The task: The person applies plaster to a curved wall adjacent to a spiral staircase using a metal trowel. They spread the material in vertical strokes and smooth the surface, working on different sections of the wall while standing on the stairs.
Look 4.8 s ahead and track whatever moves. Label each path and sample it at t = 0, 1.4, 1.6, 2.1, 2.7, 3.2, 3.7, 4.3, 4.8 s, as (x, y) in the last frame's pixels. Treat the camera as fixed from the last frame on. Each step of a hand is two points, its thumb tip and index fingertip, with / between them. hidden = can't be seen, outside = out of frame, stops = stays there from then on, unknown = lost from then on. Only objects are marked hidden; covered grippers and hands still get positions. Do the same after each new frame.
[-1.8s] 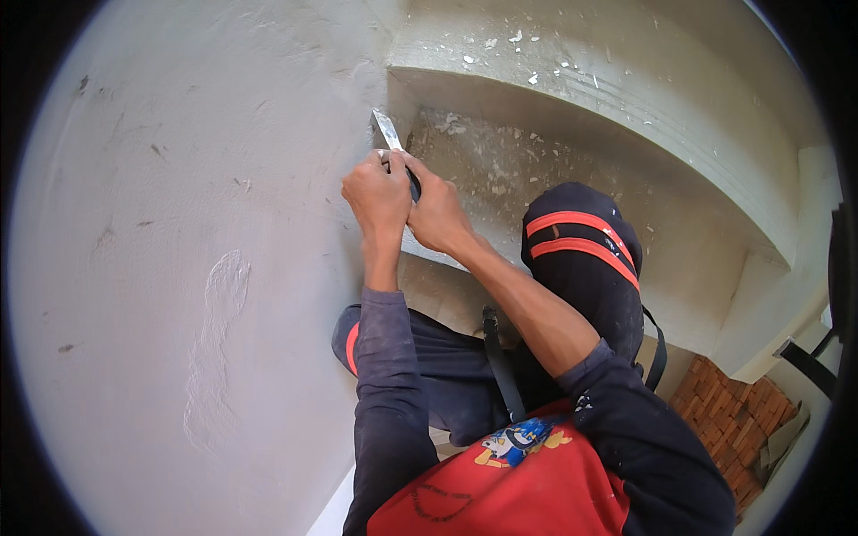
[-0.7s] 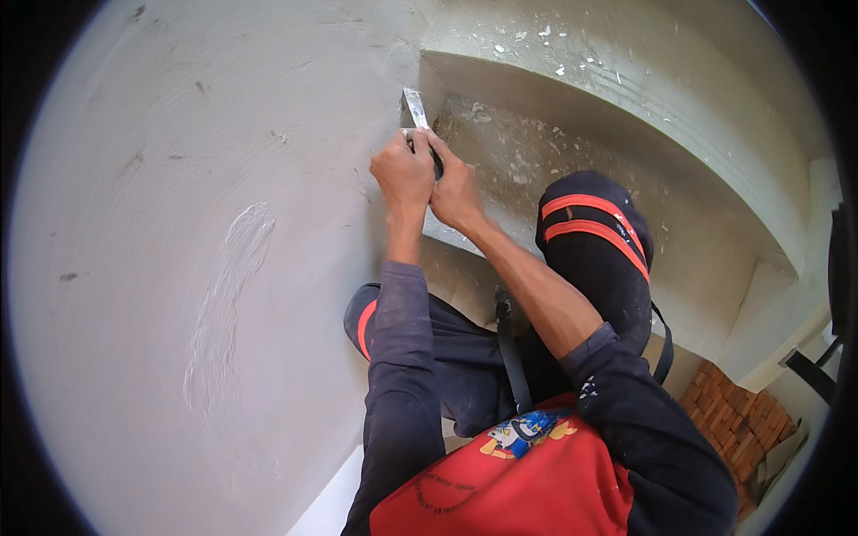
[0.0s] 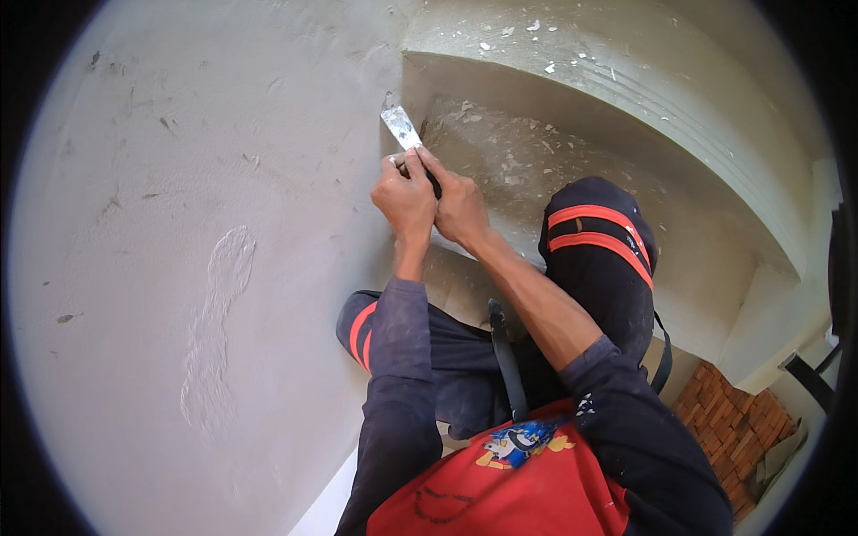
metal putty knife with red-black handle: (413, 147) (402, 123) (426, 108) (420, 139) (379, 167) (339, 234) (340, 234) (345, 237) (348, 239)
left hand: (412, 151)/(409, 160) (408, 121)/(402, 142) (434, 110)/(429, 127) (419, 139)/(422, 157) (376, 180)/(385, 182) (329, 253)/(336, 243) (332, 251)/(345, 246) (324, 246)/(346, 246) (314, 245)/(343, 243)
right hand: (421, 189)/(422, 146) (404, 168)/(408, 127) (437, 153)/(435, 114) (431, 183)/(429, 142) (406, 214)/(378, 167) (375, 267)/(339, 242) (381, 271)/(342, 238) (382, 275)/(347, 244) (383, 278)/(349, 244)

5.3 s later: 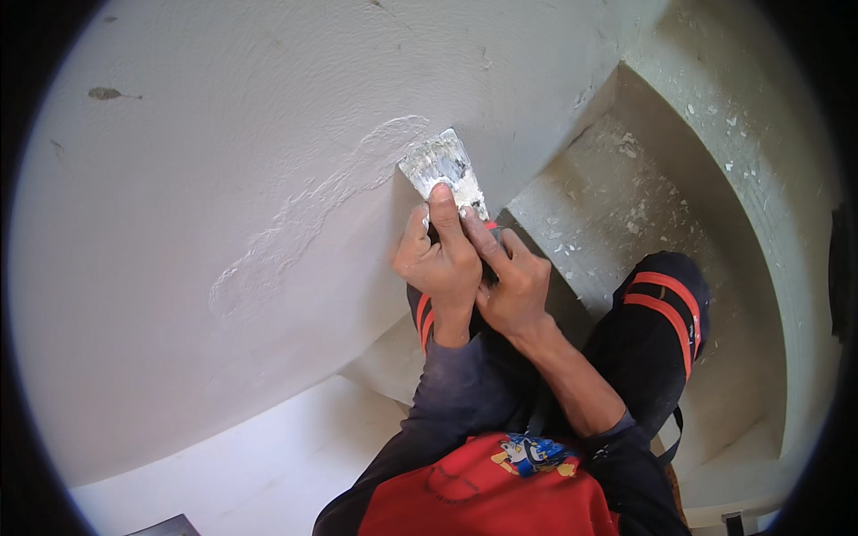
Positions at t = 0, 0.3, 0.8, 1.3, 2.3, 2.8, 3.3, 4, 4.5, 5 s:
metal putty knife with red-black handle: (464, 201) (460, 202) (474, 210) (469, 209) (433, 154) (466, 219) (458, 213) (449, 218) (444, 226) (461, 213)
left hand: (436, 189)/(449, 208) (438, 187)/(448, 209) (463, 230)/(483, 238) (455, 224)/(472, 229) (414, 178)/(427, 204) (455, 237)/(473, 233) (445, 231)/(459, 227) (427, 230)/(446, 228) (438, 245)/(459, 246) (453, 226)/(469, 229)
right hand: (463, 263)/(465, 212) (453, 267)/(461, 211) (489, 263)/(473, 218) (481, 259)/(470, 214) (439, 241)/(432, 166) (479, 277)/(470, 227) (465, 264)/(458, 219) (458, 273)/(449, 226) (459, 290)/(451, 236) (470, 273)/(468, 221)

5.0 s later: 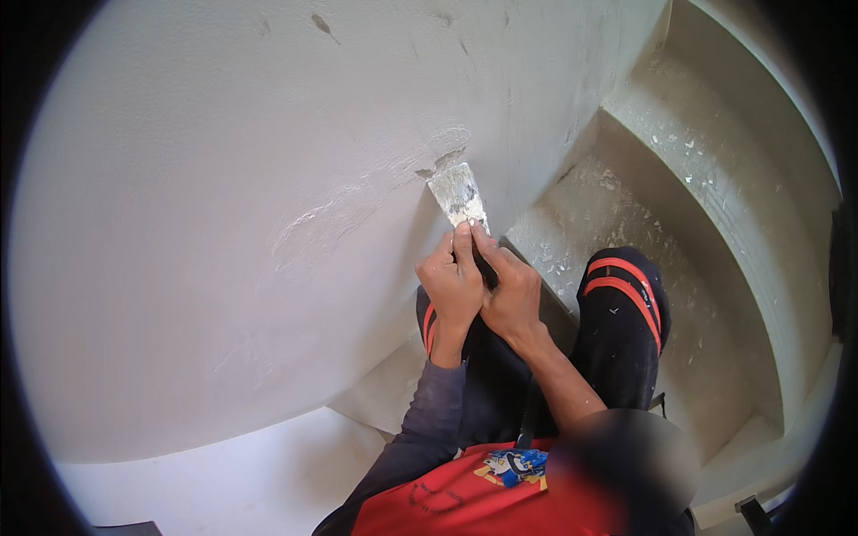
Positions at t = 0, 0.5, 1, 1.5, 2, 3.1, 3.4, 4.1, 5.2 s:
metal putty knife with red-black handle: (469, 218) (442, 173) (472, 217) (481, 216) (482, 211) (482, 215) (481, 212) (517, 242) (509, 307)
left hand: (463, 225)/(474, 234) (435, 194)/(441, 202) (465, 228)/(475, 238) (477, 223)/(482, 237) (476, 219)/(482, 228) (477, 226)/(480, 248) (478, 222)/(478, 244) (516, 267)/(515, 279) (394, 322)/(334, 373)
right hand: (473, 270)/(474, 222) (451, 235)/(452, 174) (473, 272)/(479, 226) (477, 267)/(489, 222) (479, 263)/(488, 219) (473, 276)/(487, 222) (467, 274)/(488, 221) (517, 305)/(528, 249) (542, 324)/(521, 317)

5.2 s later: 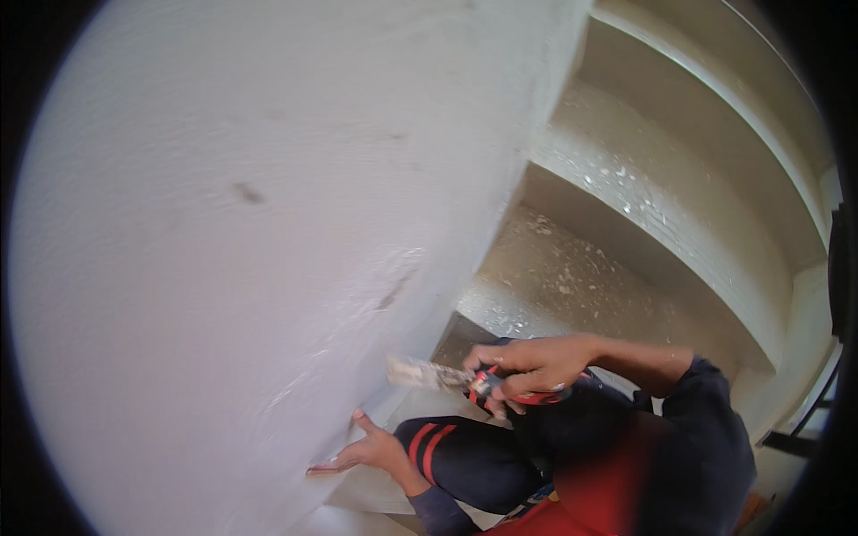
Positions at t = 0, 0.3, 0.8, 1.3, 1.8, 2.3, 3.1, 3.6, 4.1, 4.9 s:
metal putty knife with red-black handle: (463, 382) (539, 359) (477, 244) (465, 239) (480, 236) (474, 235) (486, 232) (489, 225) stops
left hand: (356, 405)/(312, 463) (392, 411)/(351, 440) (445, 309)/(462, 287) (449, 264)/(464, 246) (463, 259)/(480, 248) (439, 281)/(448, 261) (443, 328)/(430, 331) (401, 337)/(359, 417) (343, 357)/(291, 446) (472, 304)/(430, 333)
right hand: (498, 391)/(476, 387) (552, 363)/(547, 369) (506, 250)/(507, 228) (491, 247)/(500, 229) (497, 244)/(512, 225) (491, 252)/(502, 238) (504, 250)/(510, 231) (507, 240)/(505, 218) (513, 237)/(517, 222) (503, 239)/(511, 224)

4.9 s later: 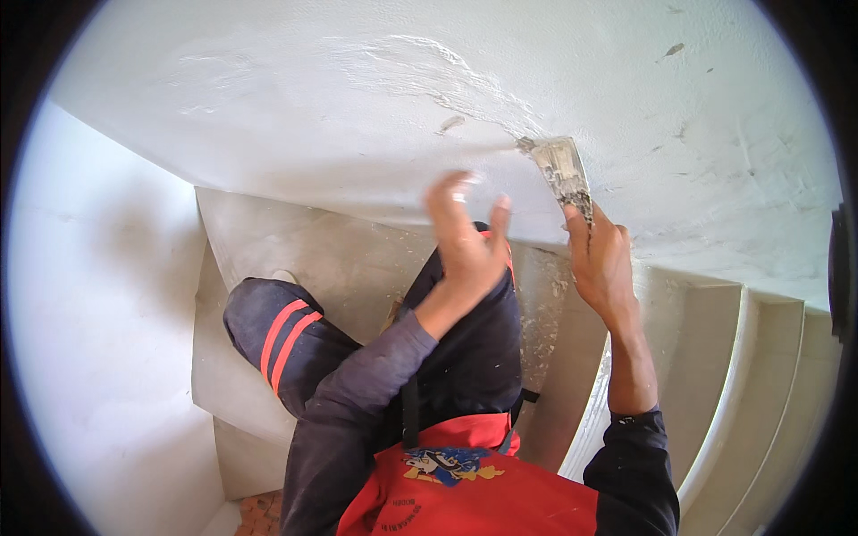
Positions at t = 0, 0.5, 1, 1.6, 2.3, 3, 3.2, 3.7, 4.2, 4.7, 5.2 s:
metal putty knife with red-black handle: (574, 197) (569, 200) (569, 189) (554, 193) (538, 180) (549, 187) (439, 99) (568, 229) (561, 222) (544, 225) (533, 221)
left hand: (505, 199)/(462, 168) (551, 222)/(564, 214) (557, 207)/(567, 209) (538, 212)/(564, 222) (521, 191)/(548, 203) (521, 192)/(541, 203) (426, 123)/(468, 144) (548, 235)/(563, 249) (543, 229)/(555, 236) (529, 229)/(535, 235) (519, 221)/(523, 226)
right hand: (570, 211)/(577, 217) (577, 227)/(589, 204) (571, 214)/(577, 224) (553, 217)/(568, 211) (538, 200)/(557, 193) (538, 197)/(540, 207) (447, 138)/(465, 133) (564, 243)/(559, 257) (555, 227)/(544, 246) (545, 230)/(526, 244) (532, 225)/(506, 239)

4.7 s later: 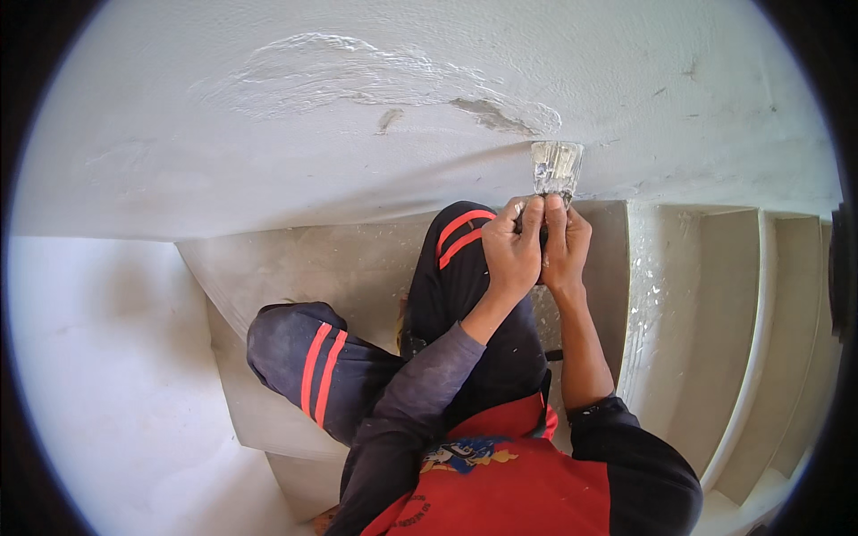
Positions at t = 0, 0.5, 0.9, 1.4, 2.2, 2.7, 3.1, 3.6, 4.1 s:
metal putty knife with red-black handle: (552, 192) (540, 191) (522, 185) (533, 192) (530, 190) (534, 186) (543, 188) (548, 183) (556, 191)
left hand: (538, 200)/(545, 204) (526, 196)/(530, 199) (511, 192)/(509, 194) (519, 197)/(519, 202) (514, 195)/(517, 201) (517, 192)/(526, 200) (524, 190)/(541, 204) (526, 189)/(552, 200) (538, 201)/(553, 215)
right hand: (555, 197)/(536, 215) (540, 196)/(516, 215) (524, 191)/(501, 216) (532, 197)/(516, 218) (529, 196)/(511, 220) (533, 196)/(525, 206) (541, 200)/(544, 191) (552, 204)/(554, 186) (560, 205)/(552, 221)

